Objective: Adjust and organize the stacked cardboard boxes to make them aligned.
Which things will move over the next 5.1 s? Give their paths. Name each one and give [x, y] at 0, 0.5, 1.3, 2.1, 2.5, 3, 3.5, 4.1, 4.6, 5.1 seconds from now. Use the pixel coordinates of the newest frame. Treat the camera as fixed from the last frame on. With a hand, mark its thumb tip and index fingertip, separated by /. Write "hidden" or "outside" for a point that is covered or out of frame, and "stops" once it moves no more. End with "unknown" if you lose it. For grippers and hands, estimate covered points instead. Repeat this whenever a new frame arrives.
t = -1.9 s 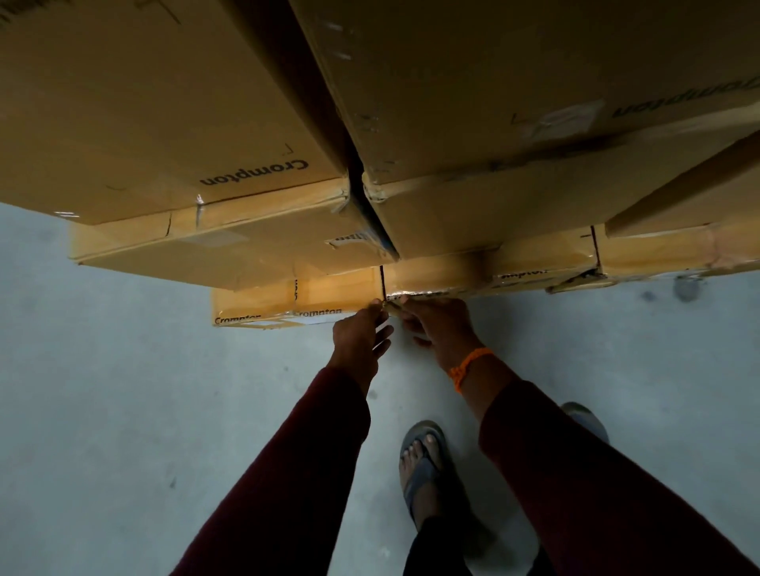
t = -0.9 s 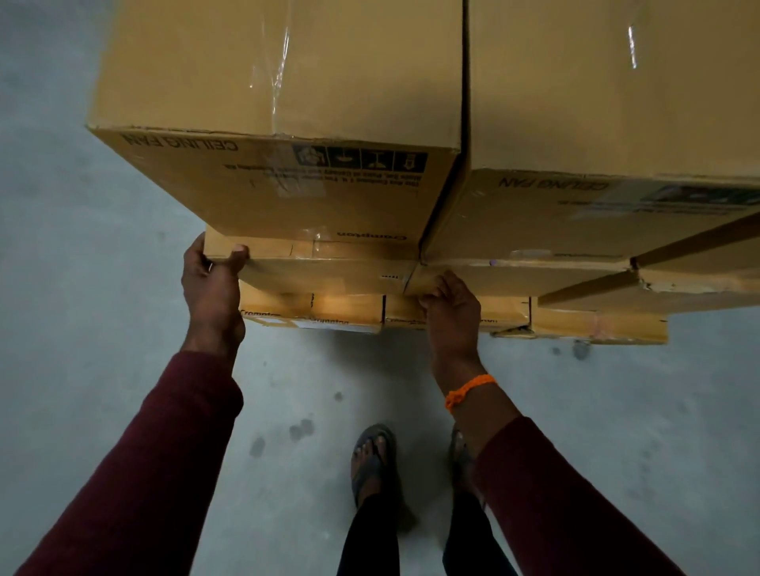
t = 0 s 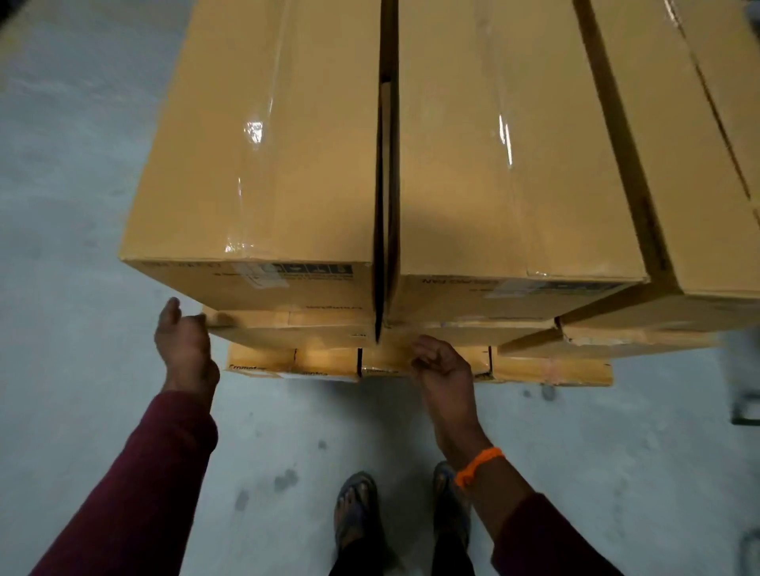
brown cardboard ceiling fan box: [267, 154] [301, 132] [301, 118] [284, 108] [284, 108] [284, 108] [284, 108] [284, 108] [304, 100] [303, 92]
brown cardboard ceiling fan box: [689, 154] [689, 154] [689, 154] [661, 147] [658, 144] [664, 157] [659, 152] [702, 127] stops
left hand: [196, 312]/[185, 299] [201, 222]/[200, 201] [313, 178]/[220, 142] [638, 231]/[586, 146] [503, 170]/[491, 127] [593, 318]/[620, 210] [566, 296]/[627, 217] [403, 171]/[365, 120] [250, 116]/[210, 129] [205, 118]/[200, 110]
right hand: [414, 366]/[416, 339] [375, 338]/[399, 318] [700, 245]/outside [752, 193]/outside [741, 191]/outside outside outside [529, 211]/[558, 175] [355, 267]/[377, 157] [353, 261]/[374, 158]

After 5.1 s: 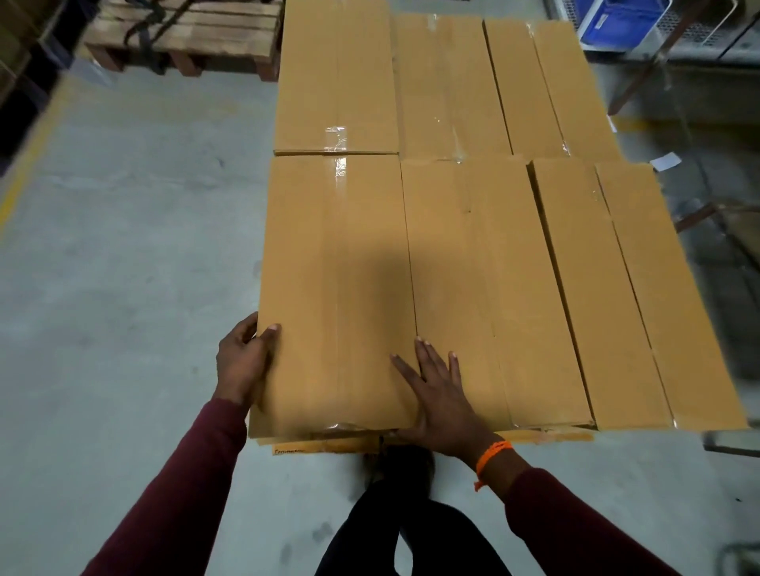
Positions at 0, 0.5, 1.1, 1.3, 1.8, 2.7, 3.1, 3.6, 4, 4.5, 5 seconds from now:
brown cardboard ceiling fan box: [338, 291] [335, 295] [315, 289] [315, 289] [322, 276] [332, 257] stops
left hand: [276, 329]/[268, 315] [276, 336]/[263, 316] [251, 298]/[251, 281] [264, 302]/[266, 279] [274, 282]/[272, 262] [335, 282]/[342, 275] [523, 320]/[536, 299] [517, 336]/[529, 303] [471, 346]/[485, 315] [319, 456]/[340, 424] [257, 479]/[261, 456]
right hand: [388, 433]/[395, 351] [369, 417]/[386, 357] [255, 317]/[277, 293] [277, 371]/[329, 376] [286, 366]/[332, 417] [353, 381]/[386, 426] [566, 402]/[596, 434] [594, 387]/[628, 416] [569, 392]/[594, 422] [391, 478]/[432, 473] [267, 493]/[293, 471]

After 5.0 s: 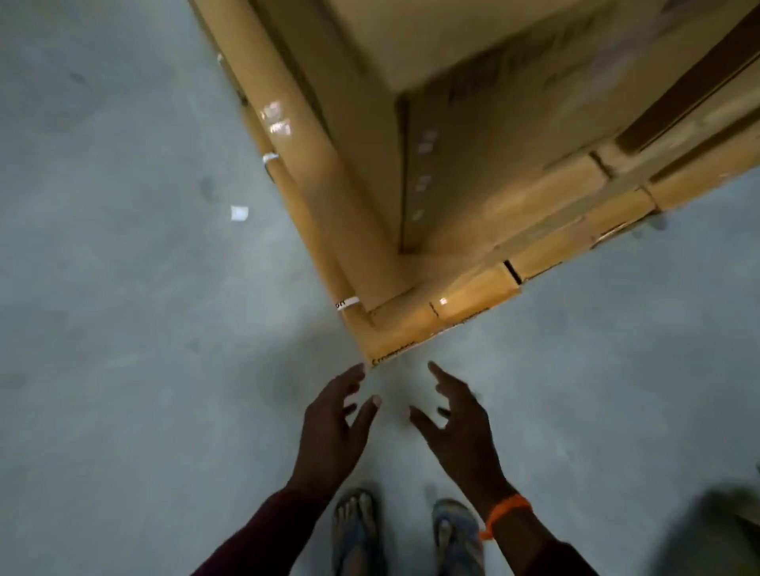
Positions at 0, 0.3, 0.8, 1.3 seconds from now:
left hand: [381, 397]/[366, 363] [379, 356]/[364, 337] [378, 351]/[364, 331] [490, 379]/[471, 349]
right hand: [406, 412]/[428, 362] [426, 368]/[409, 333] [423, 358]/[409, 330] [531, 353]/[534, 316]

